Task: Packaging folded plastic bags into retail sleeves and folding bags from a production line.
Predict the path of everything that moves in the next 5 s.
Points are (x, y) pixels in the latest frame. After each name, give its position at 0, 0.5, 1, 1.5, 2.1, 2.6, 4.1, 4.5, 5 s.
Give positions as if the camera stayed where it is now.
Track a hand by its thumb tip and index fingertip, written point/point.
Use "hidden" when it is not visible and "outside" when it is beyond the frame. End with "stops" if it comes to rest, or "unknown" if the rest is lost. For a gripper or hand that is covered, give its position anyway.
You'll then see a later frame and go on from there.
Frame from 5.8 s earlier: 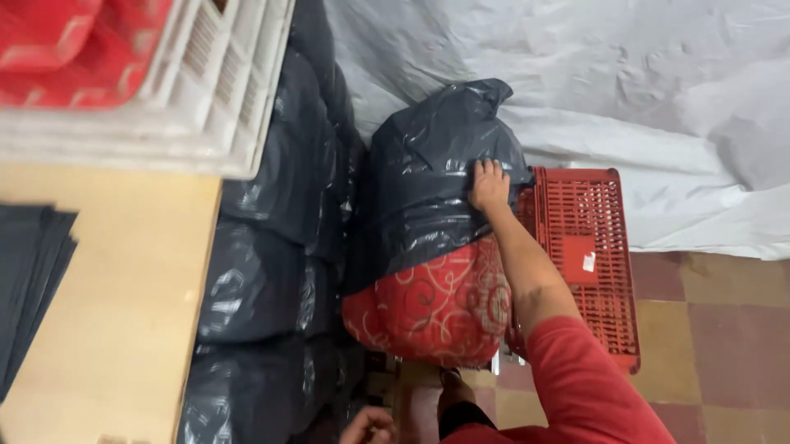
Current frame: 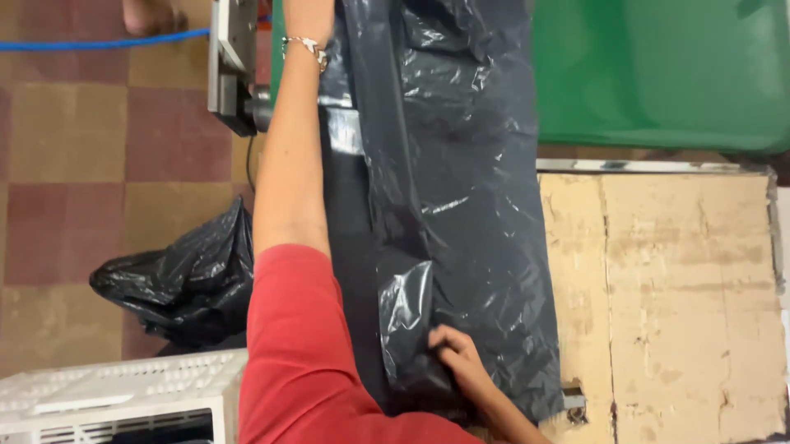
stack of black plastic bags: (438, 197) (426, 221) (431, 252) (425, 279) (426, 261) (431, 246) (468, 299) (483, 306) (472, 289)
right hand: (435, 350)/(436, 352) (389, 375)/(374, 358) (520, 307)/(527, 292) (501, 276)/(515, 262) (480, 270)/(496, 253) (491, 315)/(493, 295) (561, 273)/(568, 235) outside/(481, 386) (490, 332)/(513, 290)

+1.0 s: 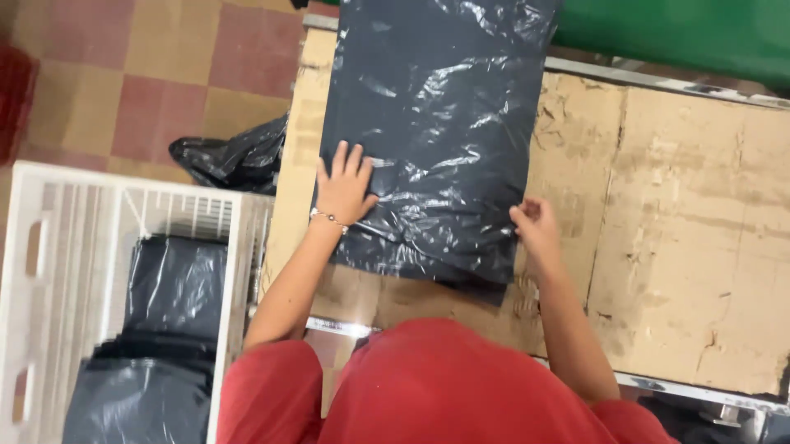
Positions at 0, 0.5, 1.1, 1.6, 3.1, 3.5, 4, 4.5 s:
stack of black plastic bags: (434, 136) (426, 163) (426, 139) (429, 114) (464, 191) (470, 186) (465, 176) (463, 185)
left hand: (375, 203)/(374, 163) (390, 254)/(381, 240) (420, 274)/(412, 233) (475, 297)/(471, 289) (387, 207)/(371, 196) (469, 277)/(469, 247) (425, 219)/(410, 188) (439, 169)/(407, 141)
right hand: (512, 207)/(524, 199) (501, 178)/(521, 174) (481, 168)/(503, 161) (476, 197)/(484, 185) (556, 172)/(575, 142) (448, 310)/(452, 254) (476, 223)/(505, 183) (510, 149)/(537, 116)

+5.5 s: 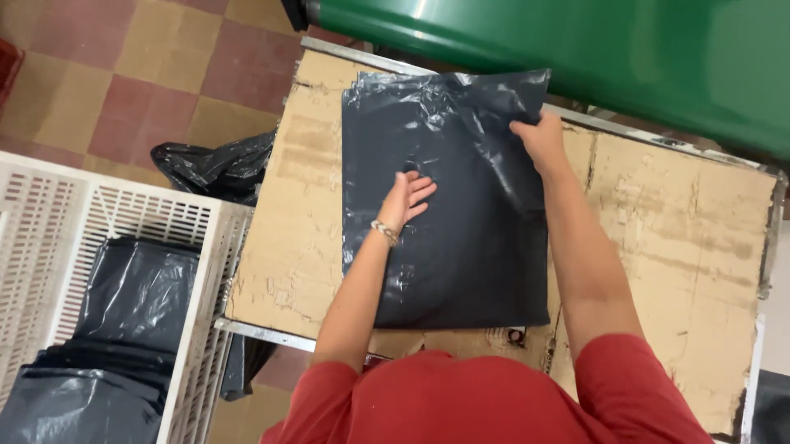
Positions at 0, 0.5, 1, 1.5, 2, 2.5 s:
stack of black plastic bags: (447, 203) (446, 263) (446, 270) (448, 268) (476, 279) (488, 286)
left hand: (398, 176)/(419, 174) (364, 208)/(358, 198) (443, 246)/(435, 210) (385, 335)/(380, 313) (415, 240)/(424, 274) (440, 257)/(415, 244)
right hand: (510, 130)/(521, 115) (526, 279)/(522, 278) (453, 240)/(456, 215) (463, 302)/(475, 264) (500, 335)/(492, 339) (535, 329)/(532, 327)

